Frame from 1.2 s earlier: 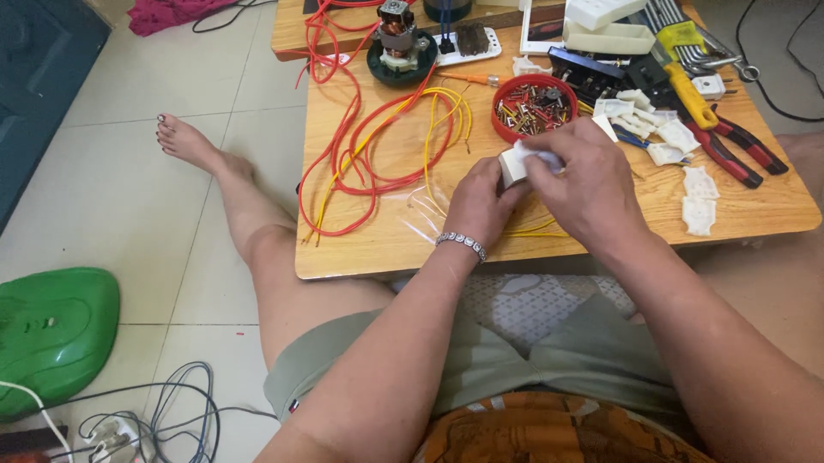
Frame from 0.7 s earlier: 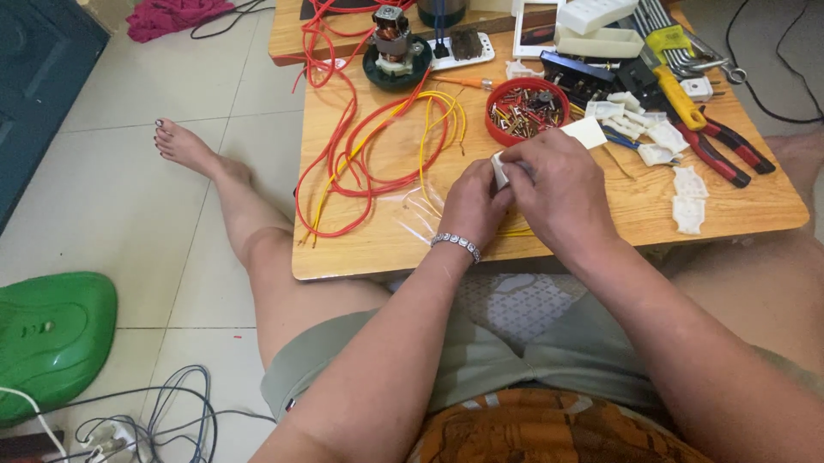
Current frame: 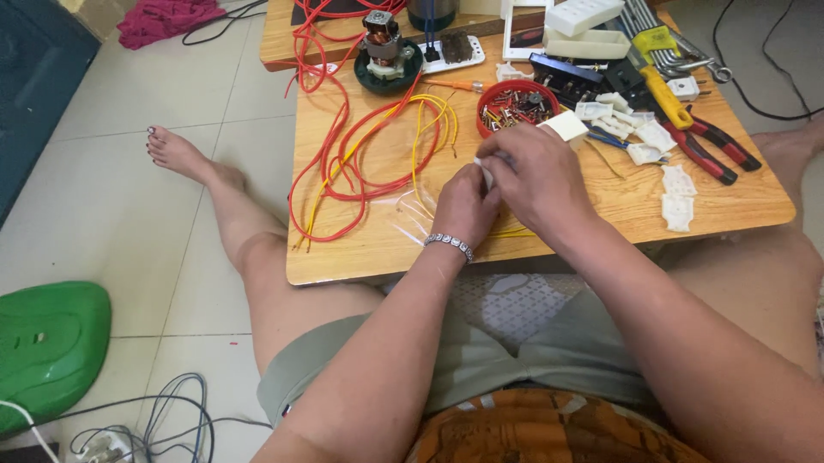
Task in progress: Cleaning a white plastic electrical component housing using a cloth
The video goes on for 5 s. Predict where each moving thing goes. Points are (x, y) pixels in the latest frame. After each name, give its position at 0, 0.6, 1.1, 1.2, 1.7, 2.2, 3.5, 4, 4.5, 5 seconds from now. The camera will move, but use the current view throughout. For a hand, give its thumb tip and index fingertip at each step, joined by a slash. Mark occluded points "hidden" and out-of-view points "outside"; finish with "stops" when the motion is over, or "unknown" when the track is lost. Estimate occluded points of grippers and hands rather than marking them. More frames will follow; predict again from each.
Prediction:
white plastic electrical housing: (533, 147) (534, 145) (531, 153) (532, 152) (535, 148) (537, 153) (553, 181) stops
small white cloth: (487, 167) (486, 161) (489, 160) (489, 159) (492, 158) (587, 119) (579, 154) (519, 148) (508, 177) (516, 149)
left hand: (501, 195)/(485, 189) (504, 191)/(487, 178) (521, 183)/(491, 175) (522, 181)/(481, 135) (507, 184)/(494, 149) (525, 183)/(499, 149) (538, 224)/(502, 149) (541, 216)/(502, 152) (521, 213)/(495, 155) (538, 215)/(489, 137)
right hand: (489, 164)/(484, 157) (491, 165)/(486, 162) (545, 135)/(544, 126) (560, 127)/(560, 115) (499, 153)/(490, 143) (587, 119)/(579, 110) (575, 155)/(578, 146) (523, 146)/(518, 141) (498, 180)/(501, 174) (506, 150)/(509, 148)

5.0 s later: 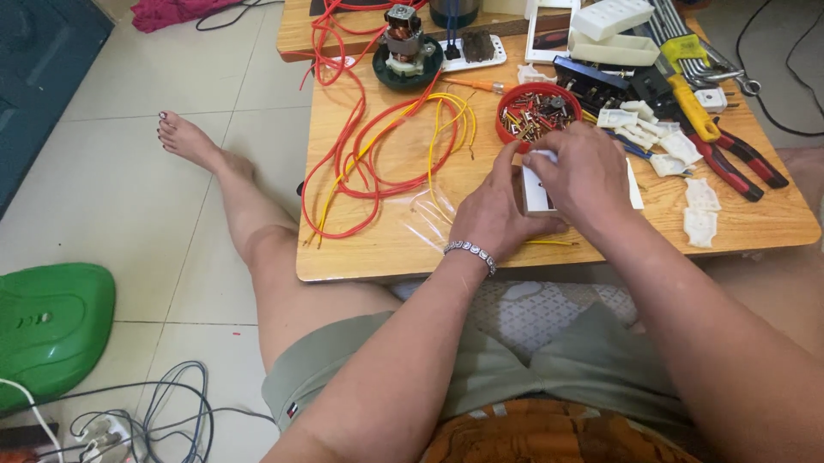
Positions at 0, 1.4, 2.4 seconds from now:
small white cloth: (542, 156) (642, 190) (560, 220)
left hand: (563, 225)/(516, 142) (559, 232)/(529, 162) (548, 222)/(528, 163)
right hand: (533, 156)/(535, 154) (625, 188)/(631, 186) (548, 217)/(556, 212)

